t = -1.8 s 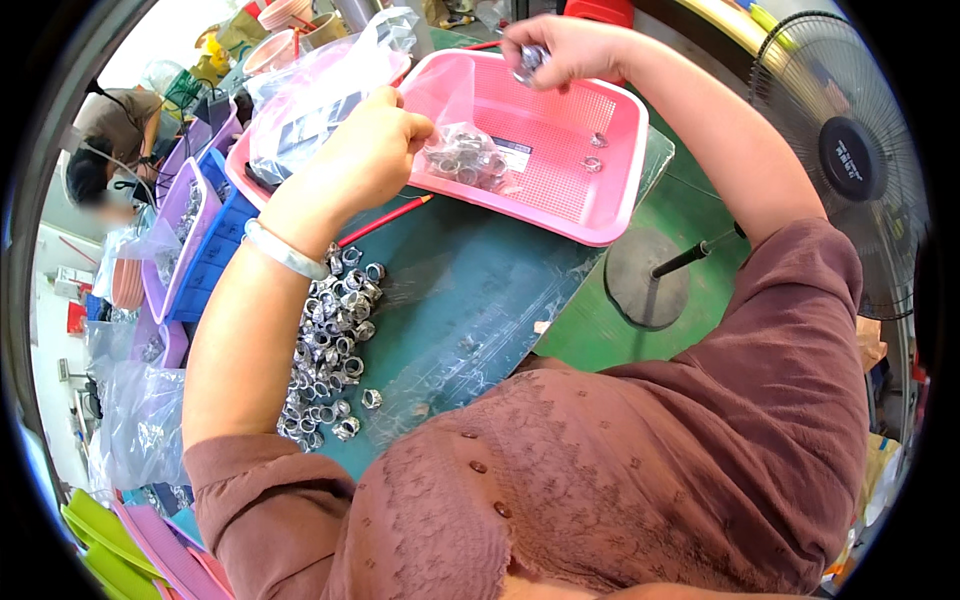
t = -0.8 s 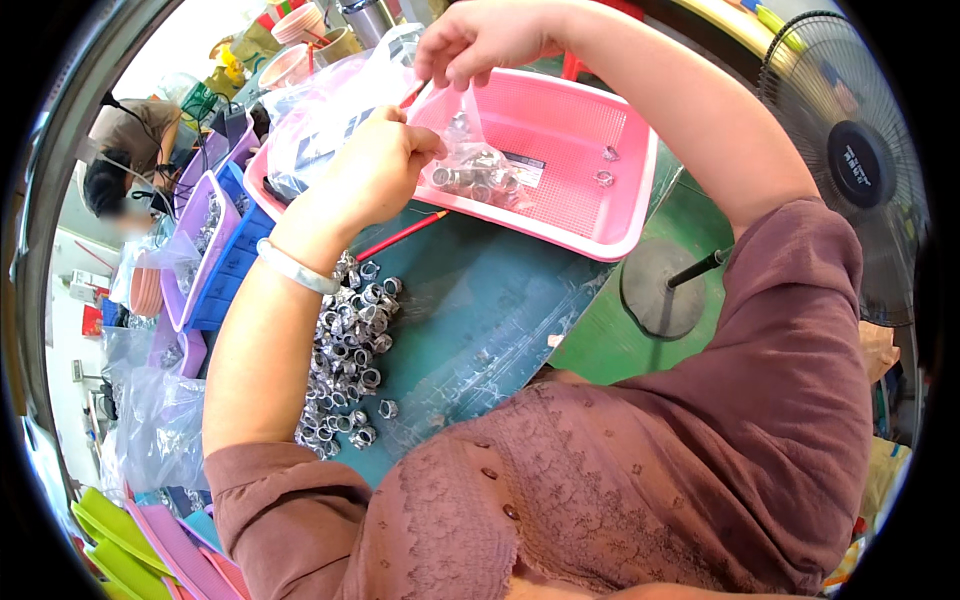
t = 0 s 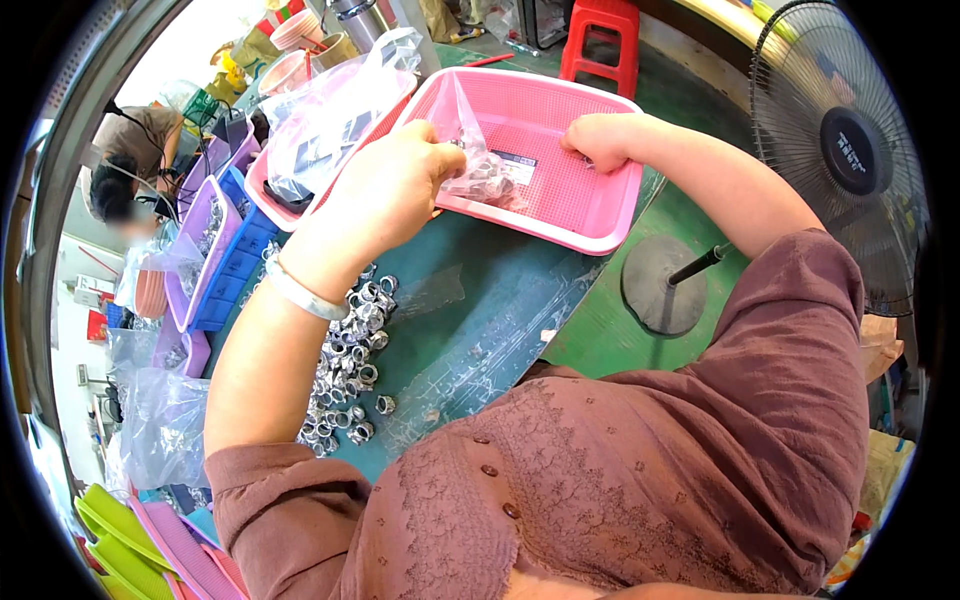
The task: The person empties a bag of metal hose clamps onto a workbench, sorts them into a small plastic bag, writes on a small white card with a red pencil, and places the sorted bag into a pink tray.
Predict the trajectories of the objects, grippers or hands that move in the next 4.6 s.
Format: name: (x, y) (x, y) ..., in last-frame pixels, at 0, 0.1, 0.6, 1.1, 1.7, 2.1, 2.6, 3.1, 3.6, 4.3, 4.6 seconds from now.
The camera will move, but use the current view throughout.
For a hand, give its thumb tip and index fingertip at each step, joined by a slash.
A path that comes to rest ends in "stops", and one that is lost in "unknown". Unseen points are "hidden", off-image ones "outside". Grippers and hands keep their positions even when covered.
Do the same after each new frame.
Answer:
small clear bag of metal clamps: (478, 162) (479, 162) (473, 162) (455, 130) (462, 126) (470, 226) (466, 319) (470, 320) (459, 318) (459, 304) (461, 306)
pair of metal clamps: (582, 154) (583, 147) (459, 131) hidden hidden hidden hidden hidden hidden hidden hidden
left hand: (439, 172)/(449, 170) (435, 172)/(445, 170) (435, 159)/(445, 153) (384, 86)/(386, 82) (393, 92)/(380, 81) (420, 177)/(417, 170) (382, 345)/(404, 339) (391, 360)/(406, 345) (402, 375)/(402, 355) (408, 360)/(398, 331) (405, 359)/(398, 331)
right hand: (601, 165)/(585, 155) (595, 153)/(581, 144) (469, 120)/(434, 116) (456, 59)/(458, 52) (438, 13)/(444, 6) (441, 128)/(440, 105) (421, 253)/(420, 239) (435, 63)/(427, 64) (373, 62)/(367, 65) (339, 187)/(341, 176) (326, 165)/(334, 161)

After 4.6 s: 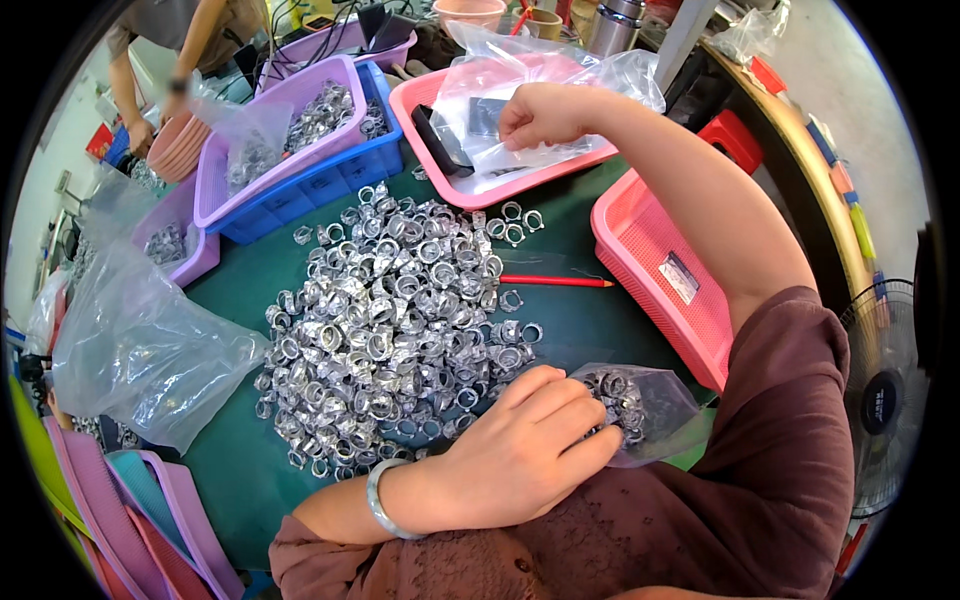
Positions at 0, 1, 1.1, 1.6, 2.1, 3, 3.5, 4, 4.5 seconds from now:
small clear bag of metal clamps: (633, 411) (629, 415) (628, 415) (603, 403) stops
red pencil: (555, 280) (555, 280) (555, 280) (555, 280) (545, 276) (318, 475) (378, 476) (381, 494) (386, 496)
small white card: hidden hidden hidden (615, 109) (440, 326) (336, 509) (346, 512) (339, 517) (338, 515)
crumpled clear plastic cover: (533, 87) (518, 106) (518, 106) (540, 117) stops
left hand: (589, 457)/(611, 434) (582, 457)/(614, 428) (584, 456)/(616, 427) (568, 324)/(564, 246) (410, 333)/(410, 310) (324, 523)/(317, 510) (339, 527)/(328, 512) (341, 526)/(318, 506) (341, 525)/(319, 506)
right hand: (512, 147)/(518, 147) (615, 119)/(603, 116) (618, 115)/(612, 117) (638, 95)/(640, 94) (570, 271)/(555, 252) (348, 496)/(318, 453) (343, 518)/(351, 503) (346, 524)/(357, 511) (352, 526)/(362, 514)

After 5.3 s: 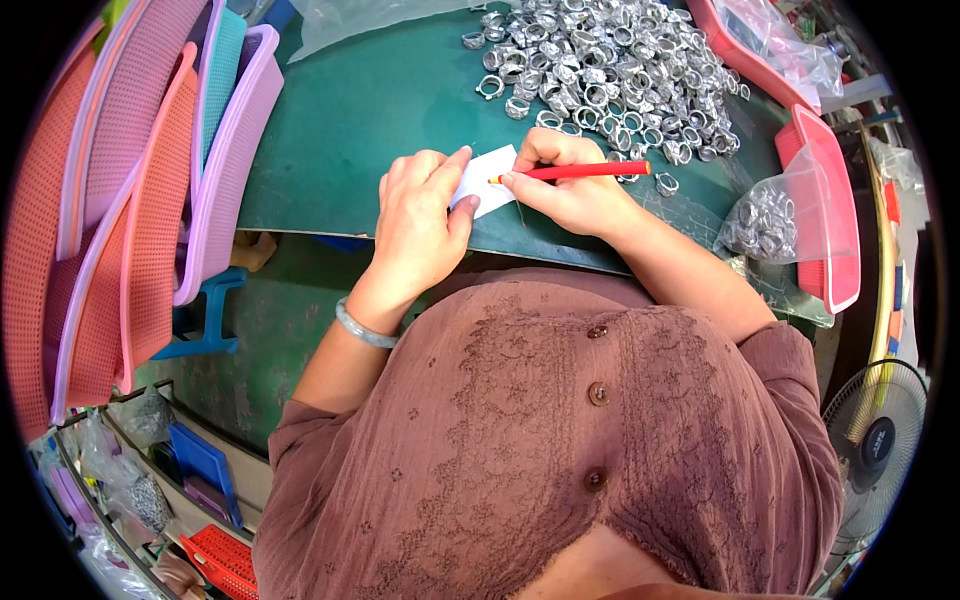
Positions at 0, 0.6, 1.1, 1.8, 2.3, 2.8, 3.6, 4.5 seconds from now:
red pencil: (571, 172) (561, 174) (572, 168) (576, 174) (579, 175) (603, 158) (560, 165) (561, 155)
right hand: (509, 183)/(528, 178) (499, 182)/(516, 180) (508, 178)/(528, 175) (513, 183)/(533, 177) (516, 185)/(537, 182) (535, 165)/(552, 163) (510, 182)/(519, 175) (507, 176)/(518, 171)

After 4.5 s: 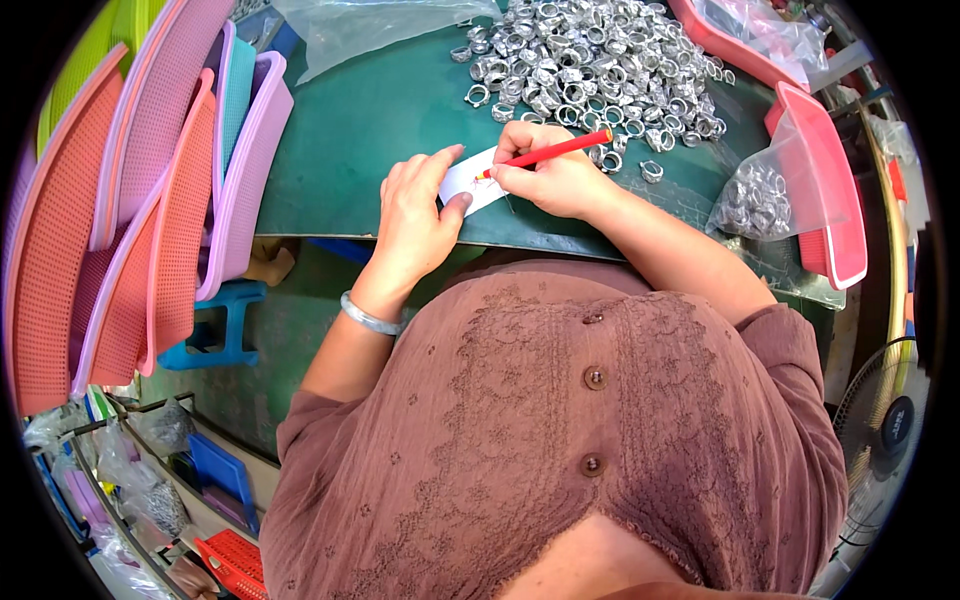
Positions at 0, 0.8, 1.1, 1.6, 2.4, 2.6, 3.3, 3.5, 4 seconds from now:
small clear bag of metal clamps: (765, 192) (765, 192) (765, 192) (765, 192) (765, 192) (765, 192) (757, 186) (774, 145) outside
red pencil: (547, 153) (550, 152) (560, 150) hidden (758, 116) stops
small white card: (471, 181) (474, 181) (477, 181) (458, 146) (799, 93) (828, 165) (789, 184) (798, 122) hidden
left hand: (460, 197)/(458, 153) (460, 198)/(458, 153) (457, 201)/(456, 152) (433, 164)/(436, 118) (780, 78)/(796, 83) (815, 127)/(832, 148) (743, 103)/(746, 86) (574, 55)/(581, 35) outside

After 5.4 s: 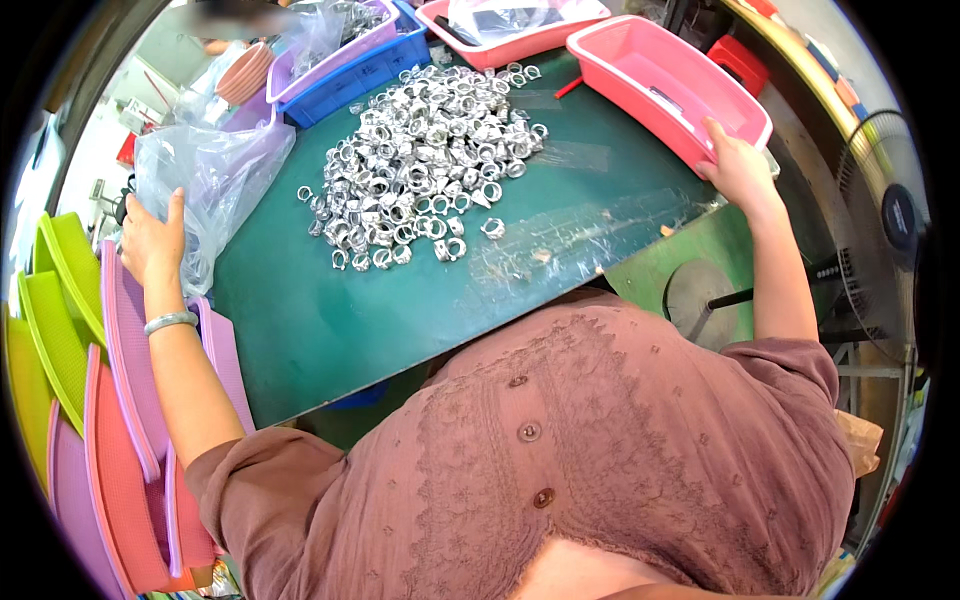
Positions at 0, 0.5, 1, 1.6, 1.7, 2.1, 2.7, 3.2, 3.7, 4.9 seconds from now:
pink mesh tray with label: (669, 93) (735, 88) (433, 340) (336, 353) (332, 367) (345, 528) (388, 467) (439, 390) (441, 384) (456, 369)
red pencil: (569, 87) (569, 87) (569, 87) (566, 68) (570, 55) (578, 52) stops
pile of metal clamps: (423, 157) (423, 157) (423, 157) (423, 157) (423, 157) (423, 157) (411, 170) (384, 194) (396, 188) (387, 210)
left hand: (178, 192)/(129, 194) (257, 263)/(273, 226) (258, 388)/(276, 335) (257, 492)/(269, 438) (262, 508)/(269, 456) outside/(335, 595) (341, 531)/(344, 511) (364, 392)/(371, 378) (368, 381)/(381, 370) (371, 378)/(372, 358)
right hand: (704, 160)/(708, 121) (791, 178)/(798, 159) (585, 280)/(567, 259) (593, 66)/(590, 66) (592, 53)/(590, 53) (512, 76)/(512, 69) (462, 94)/(464, 76) (420, 147)/(425, 111) (425, 75)/(436, 56) (460, 161)/(436, 143)

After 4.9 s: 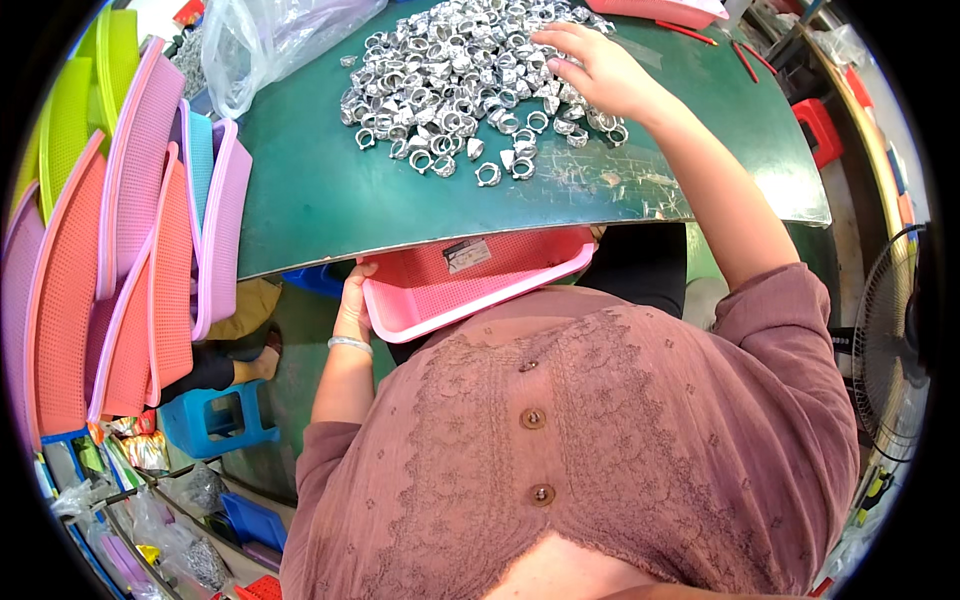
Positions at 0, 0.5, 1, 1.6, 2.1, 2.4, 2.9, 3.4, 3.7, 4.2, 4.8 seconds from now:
pink mesh tray with label: (471, 276) (474, 278) (471, 280) (469, 281) (465, 285) (472, 284) (468, 284) (470, 285) (467, 285) (457, 291) (467, 293)
small cluster of metal clamps: (507, 165) (497, 173) (507, 181) (494, 184) (479, 194) (491, 193) (491, 193) (491, 193) (491, 193) (473, 198) (486, 209)
right hand: (554, 66)/(535, 41) (516, 196)/(508, 160) (516, 205)/(511, 176) (479, 213)/(476, 141) (480, 213)/(465, 173) (541, 164)/(526, 136) (530, 166)/(506, 143) (530, 156)/(499, 133) (520, 172)/(500, 151) (478, 230)/(469, 188) (491, 187)/(493, 166)

